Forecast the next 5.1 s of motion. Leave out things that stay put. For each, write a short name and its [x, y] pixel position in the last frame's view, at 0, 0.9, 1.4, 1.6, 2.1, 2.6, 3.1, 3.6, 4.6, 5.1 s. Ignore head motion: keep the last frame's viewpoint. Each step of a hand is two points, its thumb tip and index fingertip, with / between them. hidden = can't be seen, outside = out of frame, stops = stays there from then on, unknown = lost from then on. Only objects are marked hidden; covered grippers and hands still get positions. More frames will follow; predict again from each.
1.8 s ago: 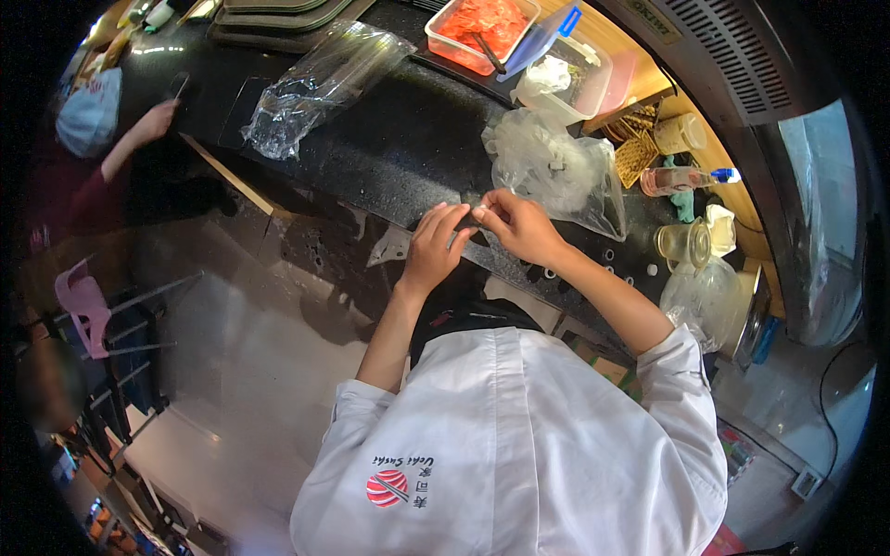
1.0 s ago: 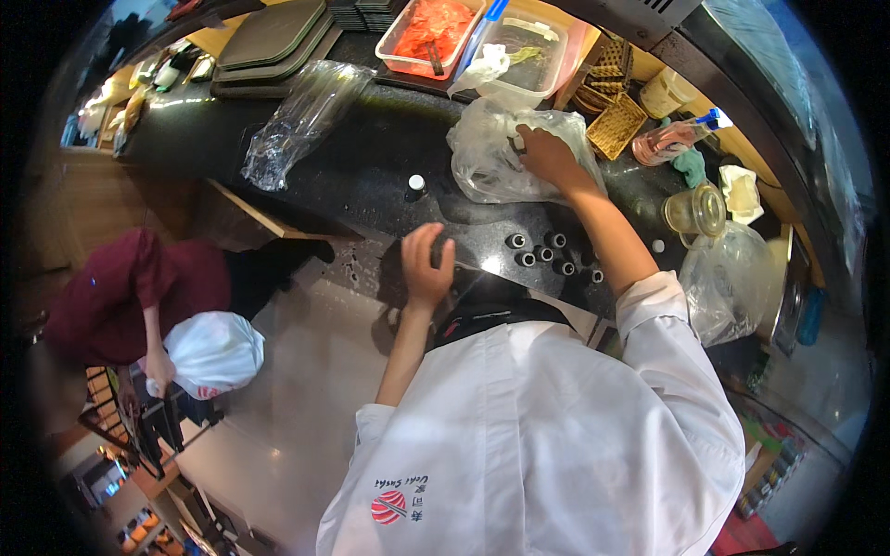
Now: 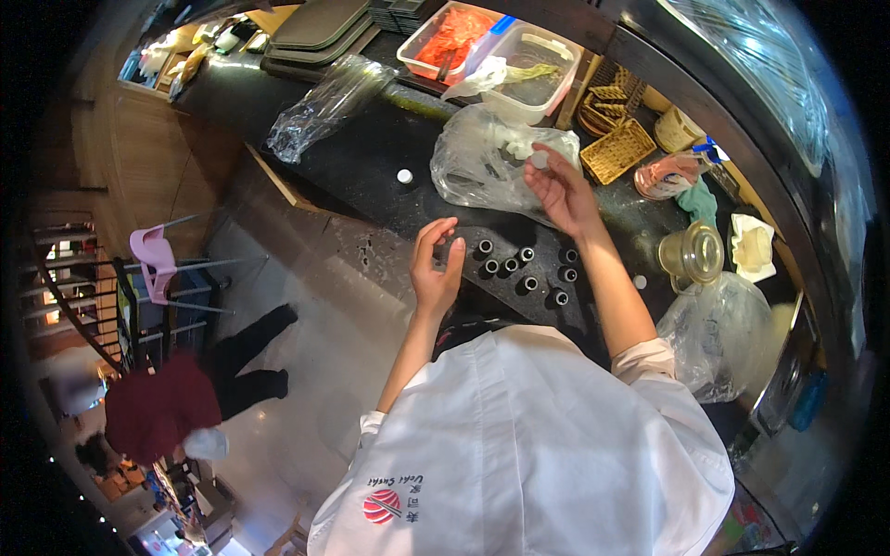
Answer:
small dark sauce bottle: [484, 249] [484, 249] [484, 249] [486, 247] [481, 242] [490, 241] [491, 240] [480, 240] [479, 241] [448, 249]
white bottle cap: [540, 158] [445, 218] hidden hidden hidden hidden hidden [463, 275] [483, 237] [433, 250]
left hand: [459, 241]/[451, 222] [444, 218]/[446, 205] [482, 261]/[480, 236] [491, 260]/[490, 237] [489, 252]/[486, 231] [494, 253]/[491, 232] [494, 251]/[490, 231] [456, 269]/[470, 251] [490, 249]/[485, 229] [456, 260]/[470, 247]
right hand: [552, 160]/[534, 146] [523, 161]/[515, 147] [527, 184]/[516, 177] [525, 229]/[517, 221] [492, 239]/[496, 233] [498, 238]/[508, 233] [500, 236]/[508, 230] [457, 290]/[452, 267] [487, 247]/[476, 231] [454, 255]/[433, 250]

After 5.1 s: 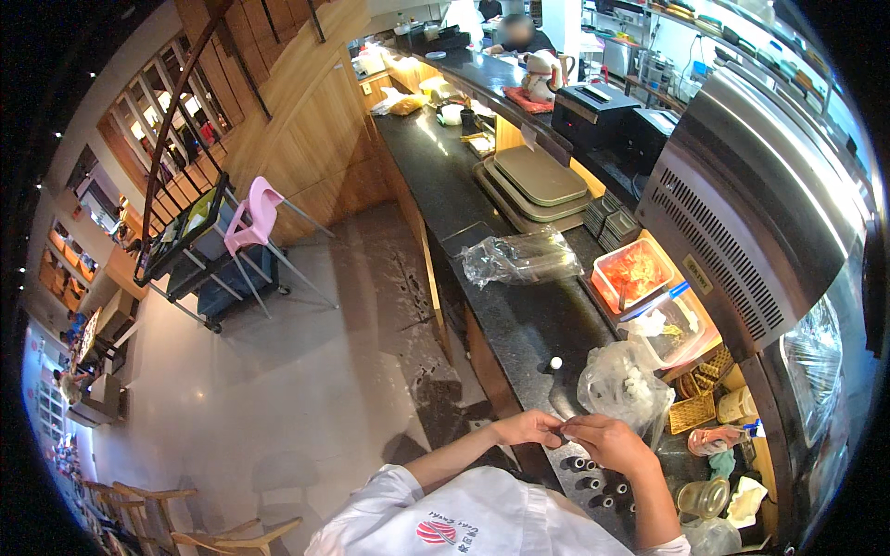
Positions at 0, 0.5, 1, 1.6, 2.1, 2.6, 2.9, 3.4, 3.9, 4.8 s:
small dark sauce bottle: [558, 432] [569, 444] [563, 460] [558, 456] [557, 455] [556, 453] [540, 454] [534, 451] [560, 416] [563, 415]
white bottle cap: [566, 431] [594, 453] [587, 455] [577, 458] hidden hidden hidden hidden [572, 412] [575, 416]
left hand: [559, 443]/[569, 438] [564, 454]/[580, 440] [568, 440]/[587, 445] [566, 433]/[588, 435] [567, 461]/[580, 467] [567, 436]/[577, 434] [559, 439]/[569, 448] [556, 441]/[546, 454] [563, 399]/[575, 402] [556, 416]/[576, 409]
right hand: [577, 441]/[567, 431] [581, 459]/[582, 440] [590, 468]/[579, 456] [583, 472]/[579, 449] [568, 501]/[546, 479] [566, 471]/[561, 457] [561, 477]/[540, 461] [552, 464]/[533, 450] [568, 424]/[570, 406] [571, 427]/[575, 410]

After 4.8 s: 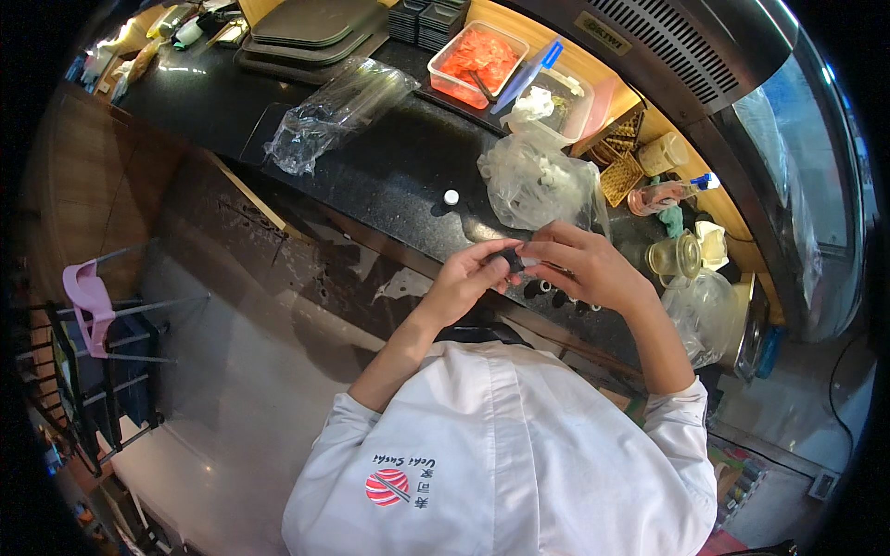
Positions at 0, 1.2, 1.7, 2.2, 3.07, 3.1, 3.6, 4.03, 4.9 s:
small dark sauce bottle: [509, 260] [500, 263] [501, 276] [508, 291] [503, 288] [502, 289] [487, 323] [496, 303] [489, 268]
white bottle cap: [530, 259] [524, 261] [525, 274] [524, 290] [514, 292] [514, 293] hidden hidden [507, 263]
left hand: [503, 267]/[516, 242] [504, 274]/[511, 242] [512, 291]/[511, 259] [502, 268]/[529, 272] [487, 269]/[514, 266] [484, 271]/[510, 265] [501, 282]/[493, 319] [497, 268]/[505, 298] [493, 279]/[487, 249]
right hand: [534, 274]/[526, 252] [531, 279]/[529, 247] [528, 293]/[531, 264] [541, 302]/[522, 279] [522, 304]/[516, 277] [521, 304]/[514, 278] [537, 334]/[496, 322] [532, 317]/[506, 295] [507, 273]/[509, 254]

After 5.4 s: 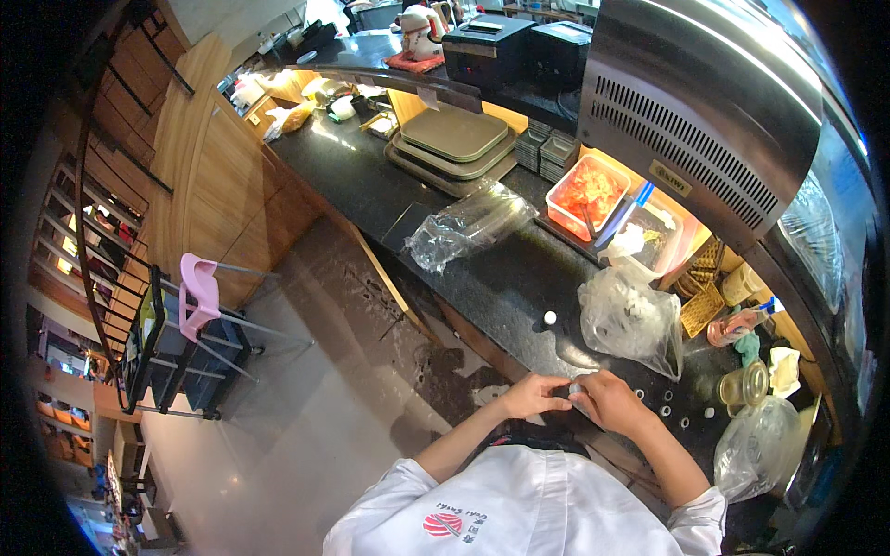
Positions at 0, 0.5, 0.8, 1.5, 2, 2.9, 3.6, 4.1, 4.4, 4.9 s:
small dark sauce bottle: [562, 392] [557, 379] [551, 349] [568, 326] stops
white bottle cap: [574, 391] [564, 376] [556, 343] [568, 322] stops
left hand: [568, 407]/[575, 384] [551, 385]/[553, 367] [554, 355]/[548, 335] [600, 416]/[601, 393] [596, 403]/[596, 388] [602, 402]/[601, 386] stops
right hand: [577, 398]/[582, 386] [576, 393]/[583, 389] [646, 339]/[645, 333] [627, 355]/[633, 351] [619, 396]/[617, 391] [613, 409]/[612, 402] [625, 305]/[634, 299] [630, 315]/[634, 310] [640, 320]/[642, 303] [635, 324]/[636, 307]

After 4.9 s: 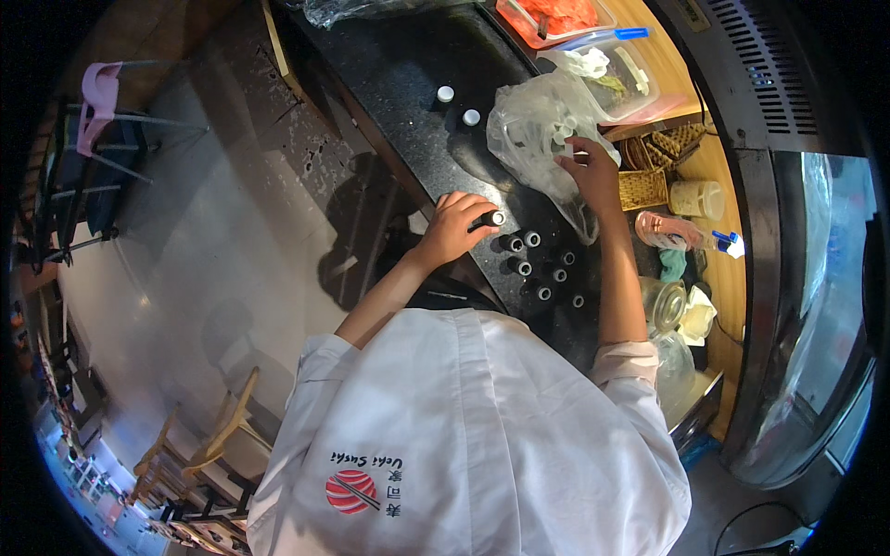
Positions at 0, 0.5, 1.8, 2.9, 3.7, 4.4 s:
small dark sauce bottle: [488, 220] [490, 221] [476, 216] [384, 237] [388, 203] [392, 176]
white bottle cap: [580, 156] [511, 217] [485, 225] [357, 275] hidden hidden
left hand: [495, 232]/[495, 209] [499, 241]/[496, 212] [482, 173]/[489, 227] [344, 212]/[406, 223] [375, 211]/[378, 184] [405, 204]/[404, 186]
right hand: [559, 159]/[566, 142] [522, 234]/[513, 212] [507, 234]/[485, 219] [378, 281]/[345, 271] [400, 185]/[401, 162] [412, 197]/[419, 176]

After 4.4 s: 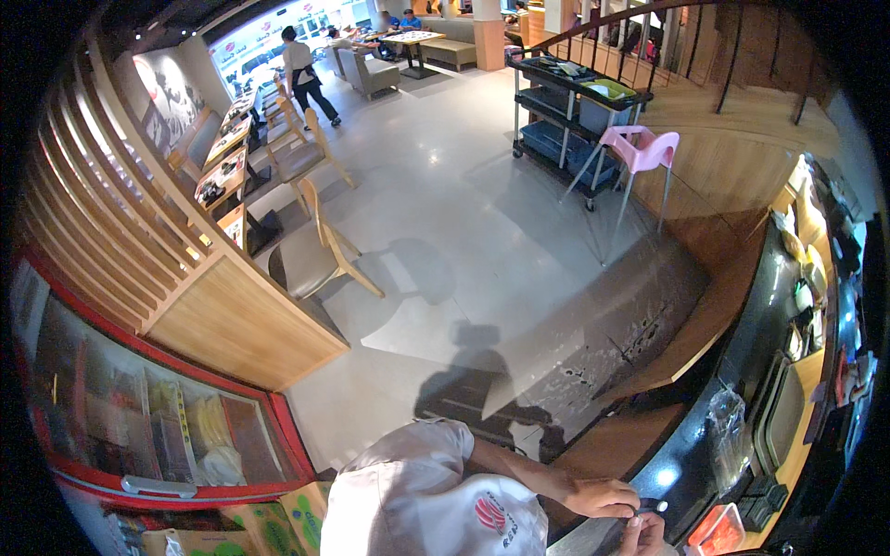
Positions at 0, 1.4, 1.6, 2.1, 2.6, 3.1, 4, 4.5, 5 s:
small dark sauce bottle: [640, 506] hidden [635, 524] [655, 551] [621, 554] [606, 532] [612, 524] [632, 518] [632, 518]
white bottle cap: hidden hidden [647, 533] outside outside [611, 543] [613, 531] [636, 522] [636, 522]
left hand: [626, 518]/[630, 511] [641, 514]/[639, 522] [627, 524]/[631, 527] [639, 554]/[648, 554] [618, 549]/outside [585, 533]/[595, 536] [593, 521]/[608, 526] [600, 514]/[624, 505] [550, 547]/[575, 548]
right hand: [632, 521]/[636, 518] [641, 530]/[654, 518] [634, 539]/[646, 537] outside outside [599, 538]/[592, 546] [609, 525]/[601, 535] outside outside

